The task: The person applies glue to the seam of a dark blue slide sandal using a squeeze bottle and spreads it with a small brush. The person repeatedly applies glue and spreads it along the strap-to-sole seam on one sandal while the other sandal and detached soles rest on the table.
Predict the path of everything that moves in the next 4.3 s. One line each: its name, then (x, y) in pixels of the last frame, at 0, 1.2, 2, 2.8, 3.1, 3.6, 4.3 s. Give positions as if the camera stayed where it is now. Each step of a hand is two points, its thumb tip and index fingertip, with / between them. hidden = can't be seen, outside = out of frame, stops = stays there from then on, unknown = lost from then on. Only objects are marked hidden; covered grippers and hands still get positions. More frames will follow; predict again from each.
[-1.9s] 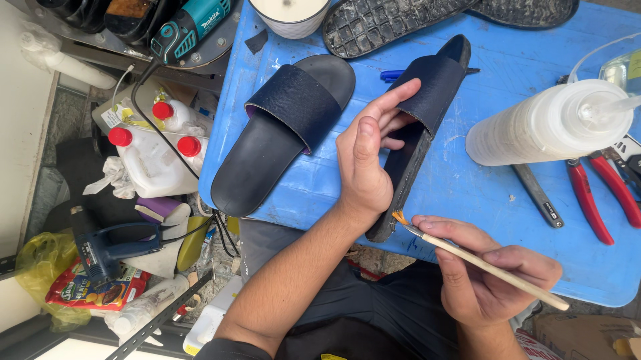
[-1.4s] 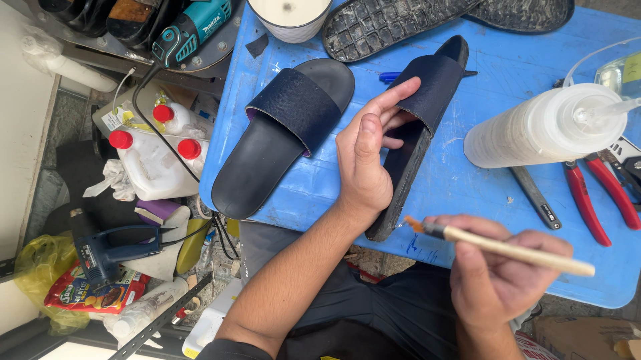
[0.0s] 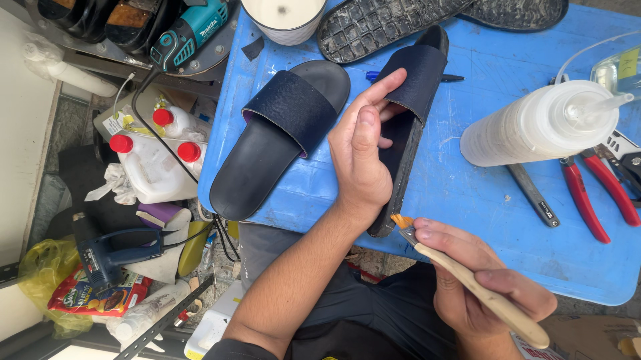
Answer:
dark blue slide sandal: (409, 128) (404, 118) (408, 133) (408, 144) (409, 145) (409, 142) (404, 137)
small wooden-handled brush: (468, 279) (452, 282) (479, 254) (506, 224) (491, 226) (474, 263) (455, 275)
left hand: (368, 112)/(393, 79) (368, 101)/(386, 66) (366, 133)/(392, 94) (366, 148)/(392, 103) (367, 149)/(393, 109) (363, 144)/(393, 105) (352, 130)/(383, 93)
right hand: (437, 246)/(494, 267) (425, 262)/(470, 271) (444, 232)/(502, 243) (467, 209)/(523, 222) (453, 210)/(511, 217) (440, 247)/(491, 251) (427, 258)/(471, 259)

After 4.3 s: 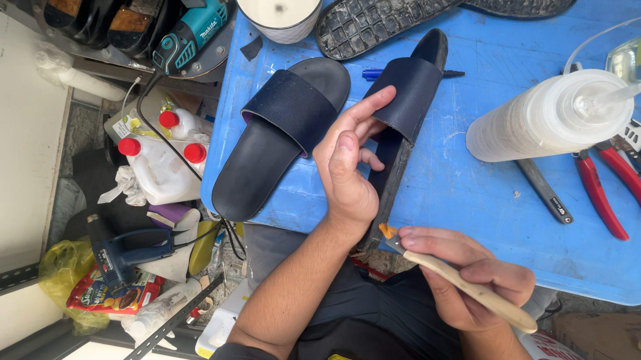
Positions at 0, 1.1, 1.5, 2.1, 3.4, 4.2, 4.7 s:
dark blue slide sandal: (401, 137) (392, 123) (397, 120) (398, 124) (395, 122) (391, 118) (386, 117)
small wooden-handled brush: (456, 278) (466, 258) (463, 261) (486, 282) (471, 263) (434, 281) (439, 262)
left hand: (345, 131)/(380, 92) (347, 88)/(371, 60) (356, 82)/(380, 59) (369, 90)/(384, 65) (362, 92)/(378, 64) (349, 89)/(370, 60) (304, 98)/(355, 62)
right hand: (427, 261)/(472, 262) (441, 257)/(481, 252) (440, 257)/(477, 254) (446, 283)/(485, 261) (442, 261)/(461, 247) (411, 269)/(420, 263) (419, 262)/(422, 247)

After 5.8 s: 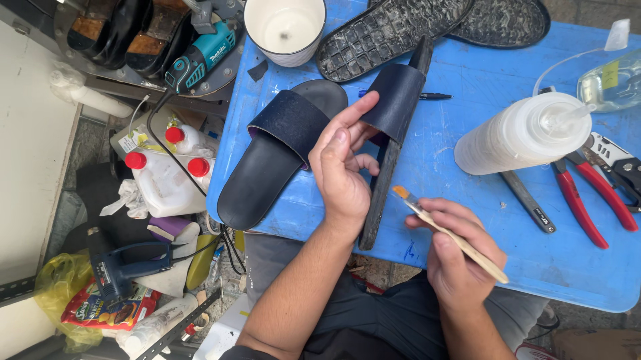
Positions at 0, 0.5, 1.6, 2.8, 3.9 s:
dark blue slide sandal: (392, 140) (391, 141) (383, 187) (408, 217) (398, 202)
small wooden-handled brush: (449, 235) (452, 236) (457, 269) (490, 259) (485, 198)
left hand: (338, 127)/(365, 97) (348, 134)/(370, 102) (378, 212)/(375, 203) (388, 277)/(400, 267) (377, 149)/(385, 141)
right hand: (439, 239)/(433, 220) (444, 240)/(435, 221) (463, 260)/(440, 282) (493, 245)/(469, 245) (569, 159)/(518, 124)

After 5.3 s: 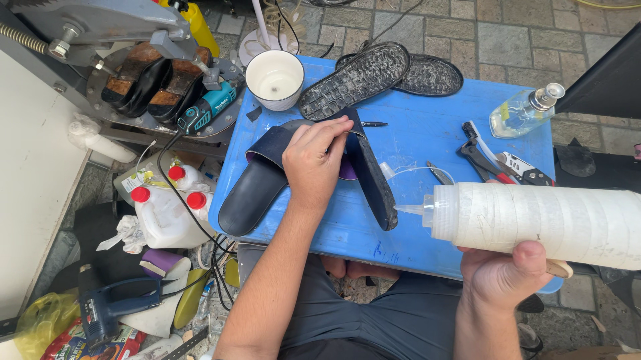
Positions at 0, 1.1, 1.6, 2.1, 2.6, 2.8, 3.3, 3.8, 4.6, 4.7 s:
dark blue slide sandal: (365, 167) (361, 163) (359, 161) (357, 161) (354, 158) (354, 158) (357, 167) (369, 168) (376, 174) (376, 175)
small wooden-handled brush: (536, 265) (536, 271) (531, 272) (515, 264) (446, 216) (437, 207) (426, 236) (441, 223) (502, 243) (506, 247)
white squeeze bottle of glue: (541, 222) (534, 228) (529, 230) (515, 226) (468, 175) (460, 164) (448, 155) stops
left hand: (348, 129)/(348, 122) (342, 126)/(341, 118) (339, 125)/(338, 116) (336, 125)/(335, 116) (333, 126)/(331, 113) (335, 127)/(330, 116) (338, 126)/(338, 116) (349, 124)/(348, 117) (358, 129)/(358, 123) (358, 129)/(358, 123)
right hand: (528, 242)/(517, 190) (524, 246)/(527, 195) (520, 251)/(512, 205) (516, 243)/(497, 206) (510, 182)/(472, 167) (492, 169)/(449, 155) (459, 196)/(436, 198) (474, 209)/(446, 212) (492, 246)/(504, 237) (486, 242)/(498, 237)

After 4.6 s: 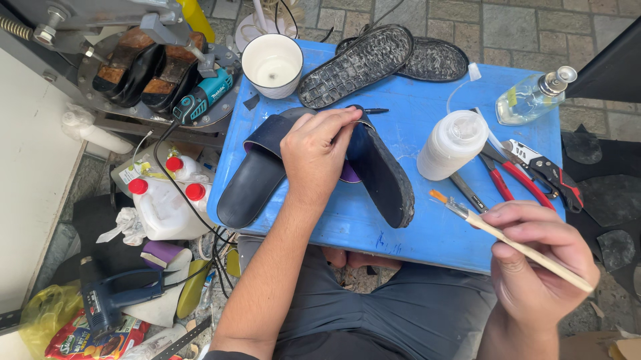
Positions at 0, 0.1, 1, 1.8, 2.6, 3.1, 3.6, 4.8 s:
small wooden-handled brush: (509, 240) (513, 245) (489, 257) (493, 282) (473, 279) (463, 274) (452, 251) (443, 262)
right hand: (498, 243)/(510, 233) (492, 240)/(504, 234) (469, 252)/(485, 239) (471, 275)/(494, 266) (453, 273)/(469, 267) (441, 264)/(461, 269) (442, 254)/(457, 247) (426, 250)/(447, 263)

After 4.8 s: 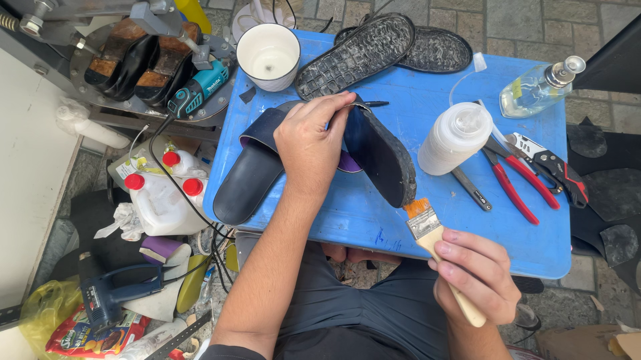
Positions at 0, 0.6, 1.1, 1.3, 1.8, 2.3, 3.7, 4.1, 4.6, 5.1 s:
dark blue slide sandal: (376, 151) (378, 152) (358, 212) (361, 233) (355, 249) (355, 247) (356, 245) (356, 218) (365, 180) (357, 173)
small wooden-handled brush: (445, 262) (472, 261) (527, 227) (525, 209) (481, 208) (478, 225) (475, 220) (459, 219) (417, 225) (416, 209)
left hand: (350, 104)/(349, 96) (352, 106)/(351, 96) (342, 198)/(348, 183) (337, 221)/(346, 208) (334, 236)/(342, 225) (333, 237)/(339, 226) (332, 237)/(338, 225) (320, 213)/(329, 206) (330, 177)/(328, 175) (363, 195)/(325, 190)
right hand: (426, 249)/(448, 264) (453, 254)/(482, 263) (535, 237)/(530, 229) (530, 218)/(524, 209) (475, 210)/(475, 199) (466, 228)/(473, 217) (467, 223)/(472, 213) (454, 217)/(450, 213) (384, 233)/(389, 205) (391, 211)/(388, 194)

